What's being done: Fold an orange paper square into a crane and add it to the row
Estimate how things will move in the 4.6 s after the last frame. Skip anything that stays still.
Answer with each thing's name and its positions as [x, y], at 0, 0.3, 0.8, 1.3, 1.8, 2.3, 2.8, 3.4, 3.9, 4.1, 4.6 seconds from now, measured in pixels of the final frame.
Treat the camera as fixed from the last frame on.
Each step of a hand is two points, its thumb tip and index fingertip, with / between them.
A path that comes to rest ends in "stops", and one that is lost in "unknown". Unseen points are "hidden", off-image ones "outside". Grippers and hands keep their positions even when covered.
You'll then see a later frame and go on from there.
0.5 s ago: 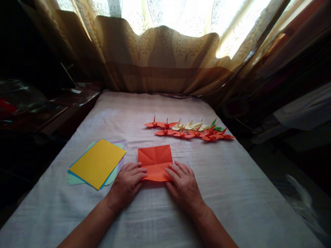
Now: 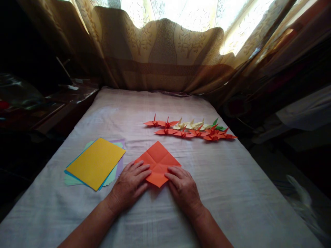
orange paper square: [157, 163] [157, 164] [157, 164] [157, 163] [158, 163] [157, 164] [168, 161] [148, 169] [148, 166] stops
left hand: [147, 182]/[152, 173] [149, 181]/[153, 175] [148, 180]/[148, 180] [148, 180]/[147, 182] [149, 182]/[146, 182] [151, 183]/[150, 177] [149, 179]/[153, 171] [142, 187]/[145, 184] [141, 175]/[143, 162] [140, 176]/[148, 167] [147, 185]/[151, 176]
right hand: [170, 178]/[165, 175] [166, 183]/[161, 181] [167, 176]/[167, 179] [168, 175]/[167, 174] [168, 181]/[164, 180] [161, 185]/[160, 187] [183, 181]/[177, 181] [166, 183]/[162, 179] [166, 183]/[165, 186] [166, 180]/[166, 186] [165, 180]/[165, 184]

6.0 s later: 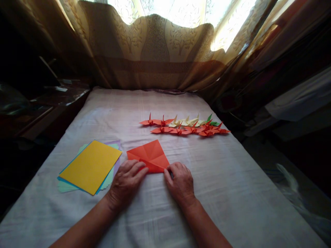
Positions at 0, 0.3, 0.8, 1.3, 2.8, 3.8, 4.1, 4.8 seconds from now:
left hand: [141, 172]/[148, 170] [153, 184]/[156, 173] [152, 186]/[155, 172] [152, 185]/[155, 172] [152, 184]/[155, 172] [151, 184]/[155, 171] stops
right hand: [167, 169]/[167, 172] [167, 169]/[167, 171] [172, 170]/[169, 171] [164, 178]/[160, 170] [175, 182]/[174, 166] [170, 169]/[169, 170] [170, 168]/[169, 169] [160, 167]/[167, 161]

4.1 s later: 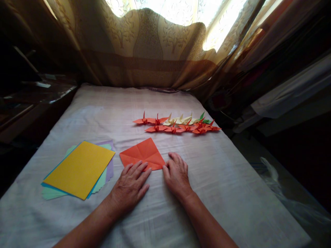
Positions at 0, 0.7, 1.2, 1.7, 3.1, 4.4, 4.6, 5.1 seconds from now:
orange paper square: [142, 156] [142, 155] [141, 156] [141, 157] [148, 159] [142, 169] stops
left hand: [147, 183]/[151, 170] [147, 183]/[151, 169] [155, 185]/[155, 169] [133, 197]/[134, 172] [140, 174]/[142, 167] [126, 192]/[130, 192] [126, 191]/[130, 190] [129, 194]/[137, 186]
right hand: [165, 166]/[164, 168] [155, 166]/[162, 160] [167, 162]/[171, 160] [168, 162]/[171, 160] [158, 160]/[156, 162] [153, 166]/[155, 169] stops

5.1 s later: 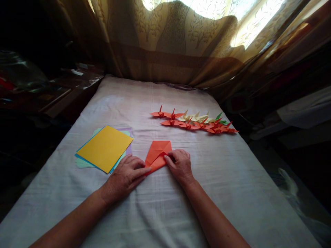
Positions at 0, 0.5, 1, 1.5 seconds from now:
left hand: [145, 175]/[152, 170] [145, 177]/[151, 172] [145, 184]/[153, 173] [146, 183]/[152, 173]
right hand: [166, 154]/[168, 157] [166, 154]/[168, 157] [166, 154]/[168, 156] [156, 162]/[163, 157]

